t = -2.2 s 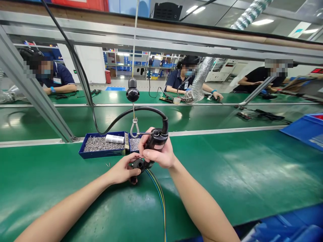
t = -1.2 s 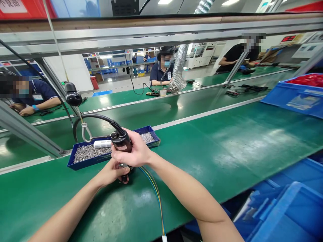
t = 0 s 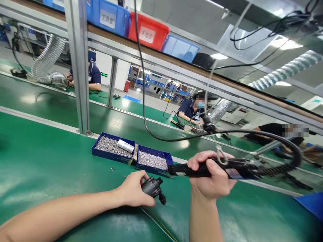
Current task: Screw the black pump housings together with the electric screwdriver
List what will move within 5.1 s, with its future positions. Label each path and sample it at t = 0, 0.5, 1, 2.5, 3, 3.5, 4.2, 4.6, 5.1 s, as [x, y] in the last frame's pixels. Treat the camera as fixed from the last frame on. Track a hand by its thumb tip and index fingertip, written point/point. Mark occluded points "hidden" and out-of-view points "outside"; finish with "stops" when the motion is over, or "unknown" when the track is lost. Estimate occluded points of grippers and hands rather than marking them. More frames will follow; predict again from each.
black electric screwdriver: [215, 169] [209, 168] hidden [228, 188] [203, 184] [178, 183] stops
black pump housing with wires: [153, 188] [127, 189] [144, 197] [173, 227] [173, 227] [164, 220] [163, 216] [159, 210] [158, 206]
left hand: [153, 205]/[148, 186] [155, 207]/[144, 185] [154, 216]/[155, 189] [120, 191]/[120, 197] [125, 213]/[130, 208] [148, 189]/[141, 193] [151, 204]/[143, 191] [151, 202]/[145, 192] [151, 200]/[145, 193]

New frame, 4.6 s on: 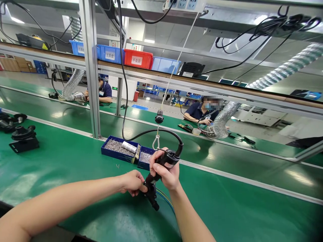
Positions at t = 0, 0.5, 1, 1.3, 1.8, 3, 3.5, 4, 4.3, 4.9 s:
black electric screwdriver: [162, 167] [161, 167] [161, 168] [161, 167] [161, 162] [163, 155] [160, 156] stops
small bunch of silver screws: [118, 166] [118, 166] [118, 166] [118, 166] hidden [120, 166] [122, 166] [126, 169] [129, 170] [128, 171]
left hand: [149, 193]/[144, 185] [148, 191]/[144, 185] [148, 190]/[144, 184] [150, 188]/[147, 184] [124, 169]/[128, 170] [116, 166]/[119, 167] [118, 165]/[124, 164] [123, 168]/[127, 171] [125, 169]/[129, 173] [122, 172]/[126, 173]
right hand: [153, 165]/[156, 160] [151, 168]/[154, 162] [152, 172]/[155, 164] [153, 170]/[154, 163] [151, 158]/[154, 156] [154, 148]/[158, 148] [152, 149]/[155, 148] [143, 157]/[137, 150] [136, 171]/[135, 173] [136, 175]/[135, 176]

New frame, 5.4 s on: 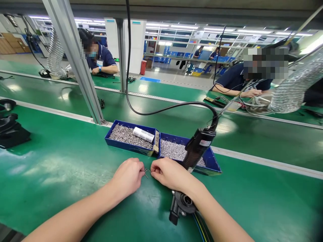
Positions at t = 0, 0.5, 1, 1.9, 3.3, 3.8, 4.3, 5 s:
black pump housing with wires: [183, 203] [183, 203] [183, 203] [183, 203] [183, 203] [184, 211] [198, 197] [186, 192]
left hand: [141, 172]/[142, 176] [142, 172]/[146, 176] [144, 173]/[146, 176] [147, 173]/[149, 172] [145, 171]/[148, 173] [143, 173]/[145, 175] [170, 211]/[169, 175] [203, 233]/[177, 192]
right hand: [155, 174]/[155, 177] [156, 173]/[153, 177] [151, 179]/[154, 179] [156, 172]/[155, 174] [157, 171]/[153, 172] [196, 236]/[190, 218] [207, 189]/[208, 191] [197, 184]/[198, 181]

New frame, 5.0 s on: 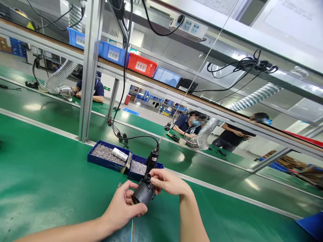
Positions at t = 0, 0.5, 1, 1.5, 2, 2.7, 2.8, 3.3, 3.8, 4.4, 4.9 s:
black electric screwdriver: [151, 163] [151, 163] [151, 163] [151, 163] [149, 169] [151, 172] [152, 171] [166, 172] [158, 170] [156, 170] [163, 170]
black pump housing with wires: [144, 192] [146, 199] [146, 199] [147, 198] [147, 199] [147, 201] [147, 200] [152, 199] [151, 197] [150, 198] [147, 193]
left hand: [147, 207]/[138, 191] [138, 198]/[139, 192] [141, 170]/[140, 167] [136, 178]/[135, 182] unknown
right hand: [149, 180]/[151, 183] [157, 195]/[153, 192] [150, 193]/[149, 190] [154, 173]/[156, 166] [145, 163]/[146, 157] [144, 164]/[147, 162] [145, 163]/[147, 160] [159, 162]/[163, 158] [151, 160]/[156, 158] [148, 160]/[152, 158] [158, 161]/[164, 159]

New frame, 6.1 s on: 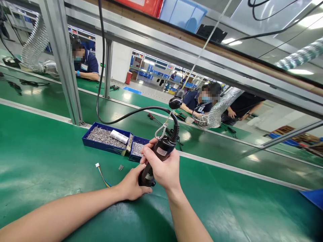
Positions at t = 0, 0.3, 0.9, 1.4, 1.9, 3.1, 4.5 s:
black electric screwdriver: [157, 159] [159, 160] [162, 162] [185, 154] [174, 150] [178, 157] [170, 165]
left hand: [152, 191]/[152, 173] [153, 193]/[154, 171] [152, 192]/[152, 174] [151, 180]/[149, 161] [151, 181]/[150, 165] stops
right hand: [145, 147]/[151, 144] [146, 150]/[152, 149] [152, 152]/[158, 149] [174, 145]/[178, 142] [164, 144]/[168, 142] [167, 151]/[171, 149] [157, 168]/[160, 164]

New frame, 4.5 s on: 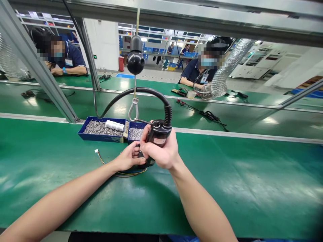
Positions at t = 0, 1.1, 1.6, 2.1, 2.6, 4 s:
black electric screwdriver: [156, 142] [150, 131] [143, 128] [144, 128] [142, 129] [139, 113]
black pump housing with wires: [143, 159] [143, 158] [143, 159] [142, 159] [142, 158] [114, 124]
left hand: [147, 162]/[146, 146] [147, 162]/[143, 148] [148, 163]/[144, 149] [148, 163]/[144, 149] [149, 163]/[144, 149] [112, 118]/[110, 107]
right hand: [144, 147]/[146, 143] [140, 121]/[146, 120] [132, 121]/[139, 122] [133, 122]/[139, 121] [131, 123]/[137, 125] [124, 122]/[133, 137]

